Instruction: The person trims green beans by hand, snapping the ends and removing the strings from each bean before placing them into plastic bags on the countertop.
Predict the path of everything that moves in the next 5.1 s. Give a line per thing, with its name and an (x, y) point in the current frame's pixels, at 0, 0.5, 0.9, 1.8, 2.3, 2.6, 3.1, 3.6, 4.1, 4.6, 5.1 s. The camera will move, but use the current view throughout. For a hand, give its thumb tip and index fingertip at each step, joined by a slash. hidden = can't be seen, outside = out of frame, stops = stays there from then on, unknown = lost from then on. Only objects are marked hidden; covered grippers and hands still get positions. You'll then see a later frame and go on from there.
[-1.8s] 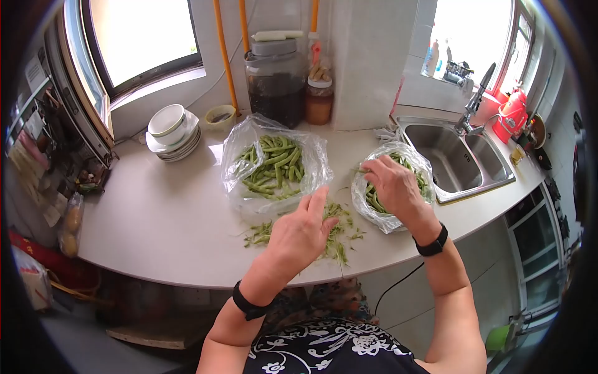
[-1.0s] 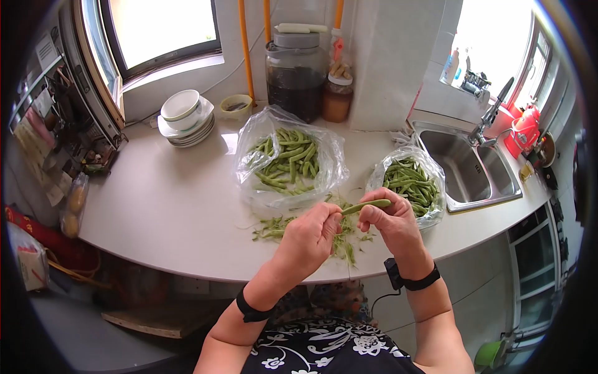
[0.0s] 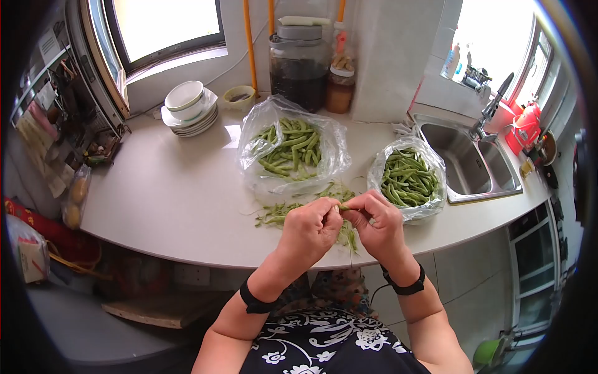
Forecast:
green bean: (344, 207) (377, 194) (392, 185) (345, 213) (359, 209) (378, 203) hidden hidden hidden hidden hidden
left hand: (336, 207)/(336, 209) (320, 205)/(325, 210) (306, 203)/(311, 205) (339, 215)/(335, 216) (330, 208)/(333, 207) (325, 214)/(324, 212) (317, 241)/(316, 236) (329, 252)/(327, 246) (333, 241)/(329, 236) (325, 202)/(325, 194) (330, 196)/(336, 201)
right hand: (345, 209)/(349, 203) (390, 181)/(380, 183) (407, 175)/(399, 173) (353, 218)/(350, 206) (360, 204)/(358, 198) (390, 190)/(385, 186) (378, 148)/(378, 135) (418, 201)/(418, 195) (421, 186)/(422, 180) (353, 197)/(350, 198) (356, 187)/(351, 174)

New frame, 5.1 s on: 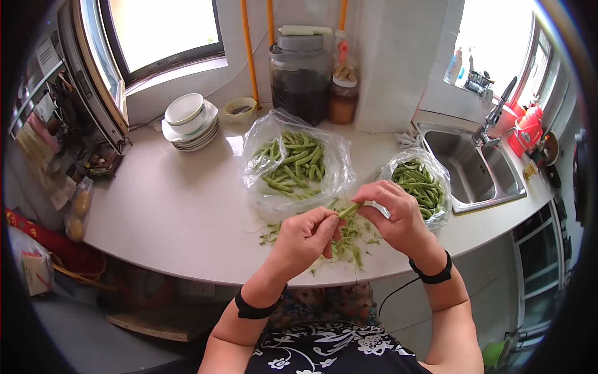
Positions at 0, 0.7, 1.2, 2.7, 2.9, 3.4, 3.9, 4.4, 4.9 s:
green bean: (349, 210) (356, 220) (384, 205) (355, 230) (364, 221) (342, 176) hidden hidden hidden
left hand: (334, 218)/(341, 221) (345, 217)/(353, 228) (328, 218)/(339, 229) (347, 226)/(345, 225) (344, 226)/(343, 224) (333, 248)/(336, 247) (328, 259)/(333, 255) (341, 263)/(338, 258) (328, 260)/(324, 257)
right hand: (361, 208)/(356, 195) (360, 220)/(357, 210) (394, 197)/(386, 193) (362, 229)/(358, 222) (358, 228)/(357, 221) (349, 174)/(347, 164) (422, 196)/(421, 192) (430, 198)/(430, 194) (438, 172)/(440, 163)

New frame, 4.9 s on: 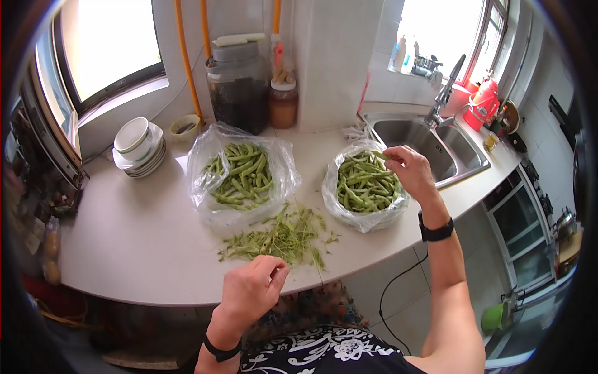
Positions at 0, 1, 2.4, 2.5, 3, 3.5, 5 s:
green bean: (380, 155) (292, 235) (335, 195) (336, 192) (333, 198) (332, 195) (309, 250)
left hand: (285, 267)/(280, 264) (285, 239)/(283, 232) (259, 241)/(268, 251) (258, 241)/(267, 251) (234, 235)/(243, 248) (228, 237)/(237, 246) (288, 242)/(292, 244)
right hand: (388, 160)/(388, 151) (301, 237)/(295, 225) (340, 188)/(329, 185) (345, 185)/(335, 181) (346, 187)/(345, 182) (343, 190)/(347, 179) (300, 236)/(295, 223)

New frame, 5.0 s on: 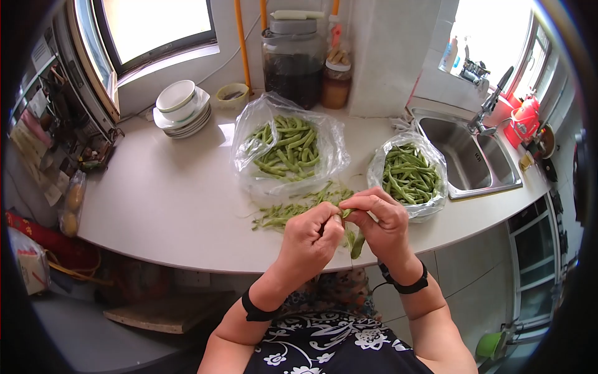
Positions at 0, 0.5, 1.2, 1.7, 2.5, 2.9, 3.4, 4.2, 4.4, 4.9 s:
green bean: (353, 229) (390, 187) (389, 175) (325, 157) hidden hidden hidden hidden hidden hidden
green bean: hidden hidden hidden hidden hidden hidden (397, 203) (334, 232) (336, 231) (331, 226)
left hand: (334, 217)/(337, 221) (331, 225)/(333, 235) (294, 226)/(298, 234) (301, 219)/(301, 212) (326, 246)/(326, 229) (298, 235)/(298, 216) (335, 230)/(332, 226) (327, 230)/(330, 239) (328, 231)/(324, 242) (323, 225)/(327, 238)
right hand: (345, 214)/(344, 199) (401, 176)/(399, 165) (406, 162)/(409, 154) (345, 150)/(353, 140) (420, 166)/(420, 161) (424, 163)/(425, 160) (396, 198)/(396, 190) (344, 231)/(339, 223) (341, 230)/(338, 222) (334, 228)/(336, 220)

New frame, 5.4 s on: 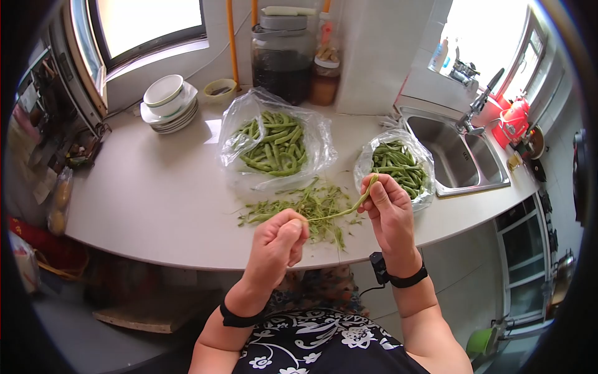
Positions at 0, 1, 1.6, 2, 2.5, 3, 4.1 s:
green bean: (365, 195) (341, 207) (328, 218) (354, 204) (352, 194) (352, 205) (349, 229)
left hand: (298, 219)/(305, 232) (325, 217)/(323, 209) (316, 217)/(316, 213) (296, 210)/(300, 209) (330, 218)/(326, 210) (326, 229)/(321, 225) (267, 208)/(267, 208)
right hand: (375, 181)/(363, 178) (339, 206)/(346, 195) (327, 219)/(329, 210) (356, 195)/(355, 192) (371, 183)/(365, 179) (331, 210)/(330, 204) (356, 239)/(349, 229)

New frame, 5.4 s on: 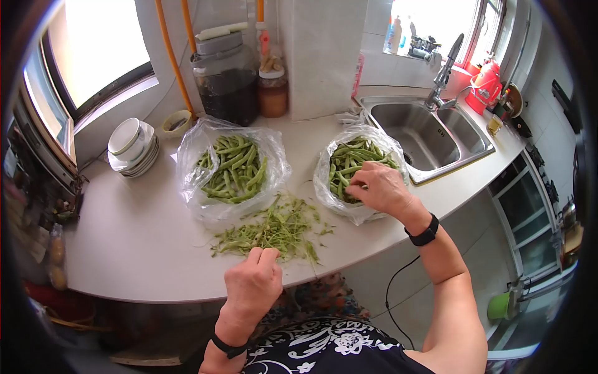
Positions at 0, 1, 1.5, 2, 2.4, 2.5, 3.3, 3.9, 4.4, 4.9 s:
green bean: hidden (293, 214) (280, 239) (268, 242) (296, 221) (301, 219) (293, 225) (283, 247) (277, 248) (286, 229)
left hand: (271, 260)/(276, 255) (268, 237)/(263, 226) (270, 247)/(269, 244) (255, 242)/(257, 237) (251, 242)/(261, 242) (250, 244)/(259, 243) (269, 245)/(267, 227) (269, 248)/(275, 247) (267, 247)/(272, 248) (268, 230)/(278, 229)
right hand: (350, 187)/(357, 182) (309, 216)/(302, 208) (297, 235)/(285, 229) (277, 239)/(276, 236) (298, 211)/(293, 208) (306, 207)/(300, 205) (310, 218)/(311, 209) (292, 249)/(280, 236) (290, 247)/(270, 237) (290, 229)/(281, 221)

